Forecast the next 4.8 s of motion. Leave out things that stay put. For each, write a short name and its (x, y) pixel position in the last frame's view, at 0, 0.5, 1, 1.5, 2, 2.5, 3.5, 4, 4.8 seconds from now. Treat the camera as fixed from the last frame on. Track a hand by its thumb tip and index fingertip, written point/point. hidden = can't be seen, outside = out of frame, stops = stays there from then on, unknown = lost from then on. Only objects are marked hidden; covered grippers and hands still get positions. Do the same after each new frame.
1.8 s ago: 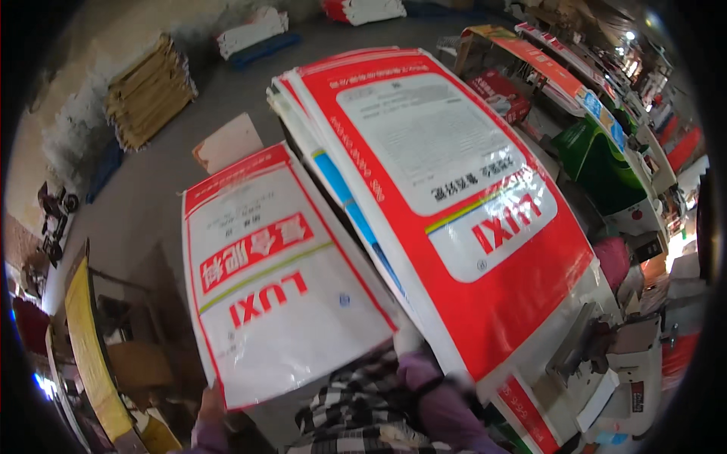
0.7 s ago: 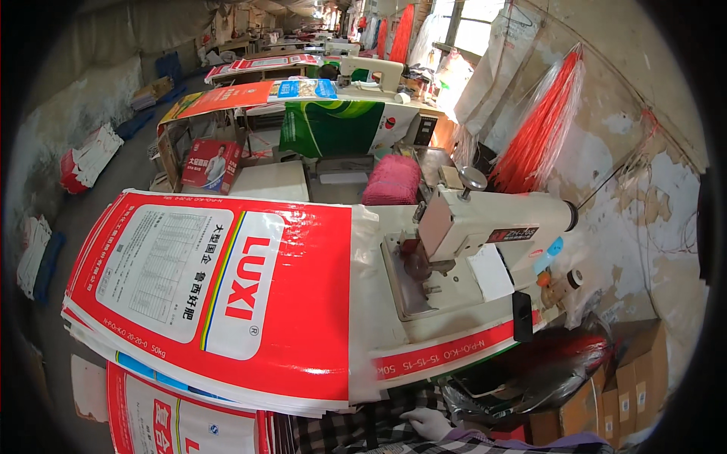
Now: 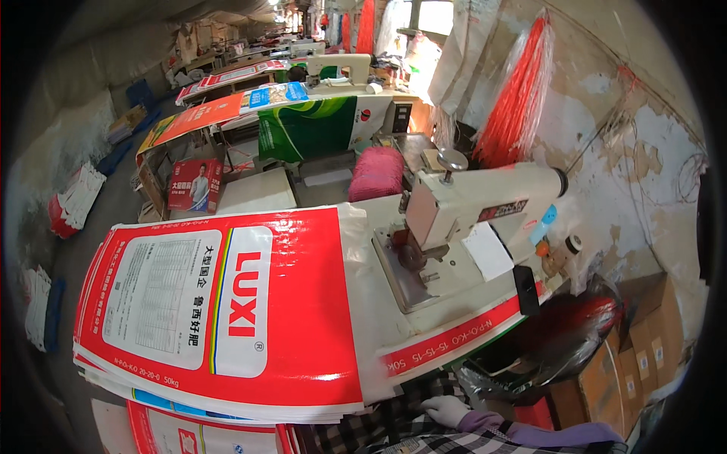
red and white LUXI woven sack: (216, 301) (216, 301) (216, 301) (216, 301) (219, 301) (212, 294) (212, 311) (212, 337) (207, 346)
left hand: (272, 418)/(269, 408) (321, 403)/(324, 395) (338, 453)/(342, 452) (377, 375)/(363, 361) (331, 349)/(332, 347) (337, 365)/(339, 366) (347, 365)/(336, 359) outside outside
right hand: (427, 411)/(421, 406) (426, 409)/(418, 404) (429, 404)/(421, 400) (429, 393)/(420, 388) (360, 347)/(365, 350) (342, 390)/(347, 367) (358, 385)/(358, 390) (340, 390)/(322, 381) (381, 299)/(397, 281)

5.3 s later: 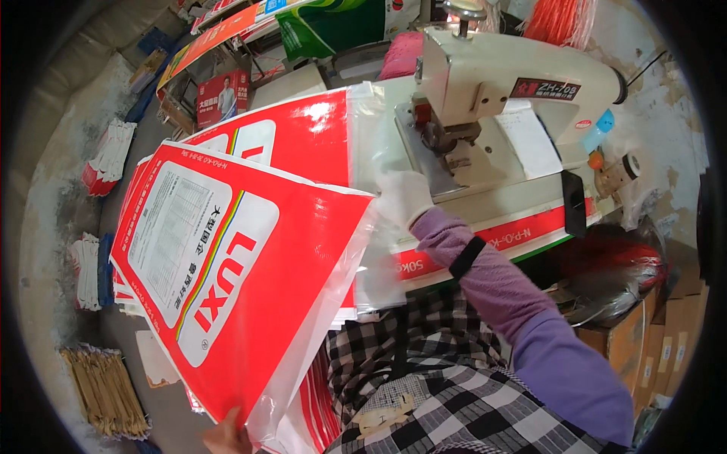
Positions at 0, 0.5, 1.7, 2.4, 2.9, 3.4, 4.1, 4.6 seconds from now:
red and white LUXI woven sack: (222, 261) (286, 232) (310, 133) (315, 198) (345, 157) (315, 172) (321, 170) (303, 149)
left hand: (235, 419)/(233, 416) (195, 133)/(205, 127) (323, 198)/(334, 187) (430, 324)/(423, 320) (414, 313)/(414, 302) (422, 322)/(414, 321) (448, 324)/(468, 295) (231, 59)/(232, 53)
right hand: (377, 196)/(377, 180) (392, 299)/(389, 280) (439, 218)/(434, 200) (427, 233)/(454, 203) (425, 205)/(431, 196) (419, 210)/(431, 185) (416, 183)/(415, 189) (427, 245)/(441, 247)

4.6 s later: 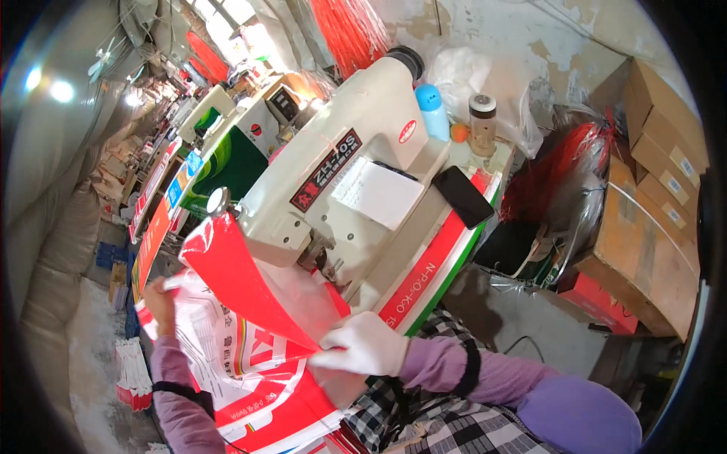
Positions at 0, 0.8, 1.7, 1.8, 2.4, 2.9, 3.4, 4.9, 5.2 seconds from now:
red and white LUXI woven sack: (244, 318) (232, 367) (242, 389) (244, 390) (260, 363) (232, 374) (238, 385) (255, 410) (252, 413)
left hand: (162, 285)/(161, 280) (341, 310)/(328, 284) (381, 331)/(366, 311) (386, 336)/(372, 317) (247, 451)/(237, 429) outside outside outside outside
right hand: (322, 353)/(341, 344) (396, 392)/(408, 388) (405, 388)/(415, 386) (407, 388)/(416, 386) (370, 362)/(368, 352) (339, 440)/(328, 434) (374, 439)/(359, 443) (329, 436)/(342, 441) (334, 430)/(346, 435)

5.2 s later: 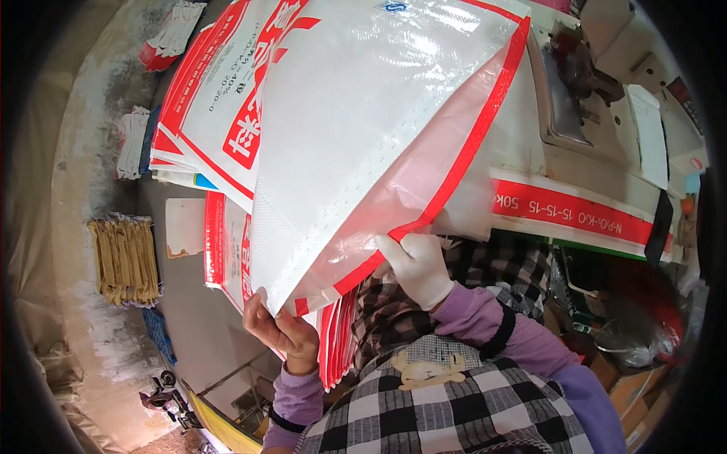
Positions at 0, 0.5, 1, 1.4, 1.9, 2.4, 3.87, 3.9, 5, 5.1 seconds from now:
red and white LUXI woven sack: (301, 131) (308, 57) outside (122, 38) (119, 131) (272, 103) (445, 79) (449, 81) (290, 94) outside
left hand: (277, 310)/(251, 291) (317, 217)/(336, 170) (132, 33)/(148, 60) (59, 177)/(81, 165) (193, 272)/(215, 276) (223, 211)/(244, 245) (540, 81)/(534, 74) (540, 104)/(542, 91) (235, 145)/(179, 133) (245, 144)/(189, 135)
right hand: (382, 242)/(384, 258) (374, 241)/(372, 248) (417, 115)/(413, 111) outside (248, 22)/(216, 6) (432, 208)/(403, 184) (527, 229)/(526, 221) (526, 226)/(526, 218) (262, 361)/(242, 336) (463, 234)/(435, 91)

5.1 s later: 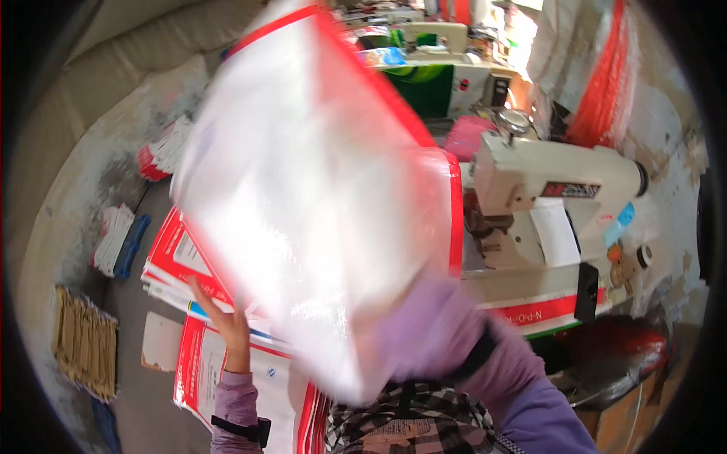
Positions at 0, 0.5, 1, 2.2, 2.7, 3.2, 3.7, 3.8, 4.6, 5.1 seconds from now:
red and white LUXI woven sack: (307, 210) (263, 181) (266, 204) (242, 276) (230, 278) (205, 305) (206, 379) (219, 371) (235, 396) (225, 381)
left hand: (241, 293)/(202, 275) (280, 283)/(268, 253) (157, 335)/(155, 330) (267, 399)/(273, 386) (249, 391)/(258, 389) (251, 445)/(247, 441) outside outside outside (235, 422)/(226, 415)
right hand: (364, 328)/(350, 283) (382, 197)/(396, 147) (427, 202)/(420, 202) (366, 334)/(356, 312) (349, 258)/(333, 240) (338, 267)/(330, 256) (291, 359)/(286, 348) (301, 365)/(295, 354) (321, 361)/(318, 347) (387, 374)/(376, 365)

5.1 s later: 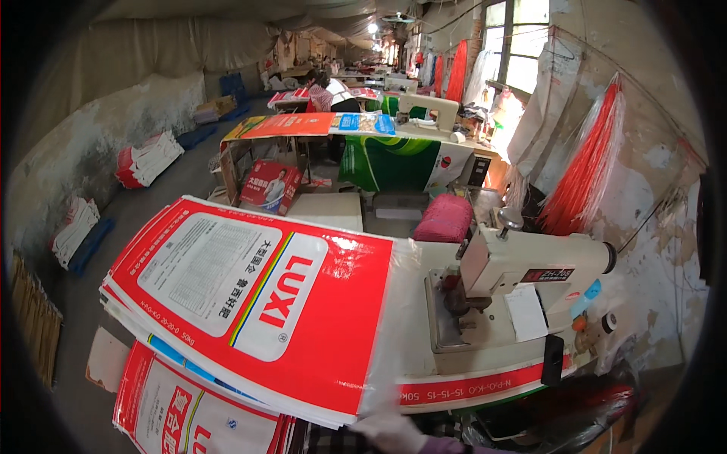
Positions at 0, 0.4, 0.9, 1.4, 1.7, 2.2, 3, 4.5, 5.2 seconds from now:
left hand: outside (380, 391)/(373, 369) (387, 389)/(381, 378) (368, 373)/(368, 372) (335, 361)/(336, 356) (329, 366)/(330, 362) (339, 369)/(340, 362) (341, 365)/(342, 366) (362, 368)/(353, 350)
right hand: (365, 435)/(353, 427) (466, 387)/(464, 378) (465, 388)/(464, 378) (370, 364)/(370, 380) (395, 369)/(402, 376) (378, 369)/(381, 376) (385, 372)/(396, 378) (393, 371)/(397, 364) (353, 378)/(360, 374)

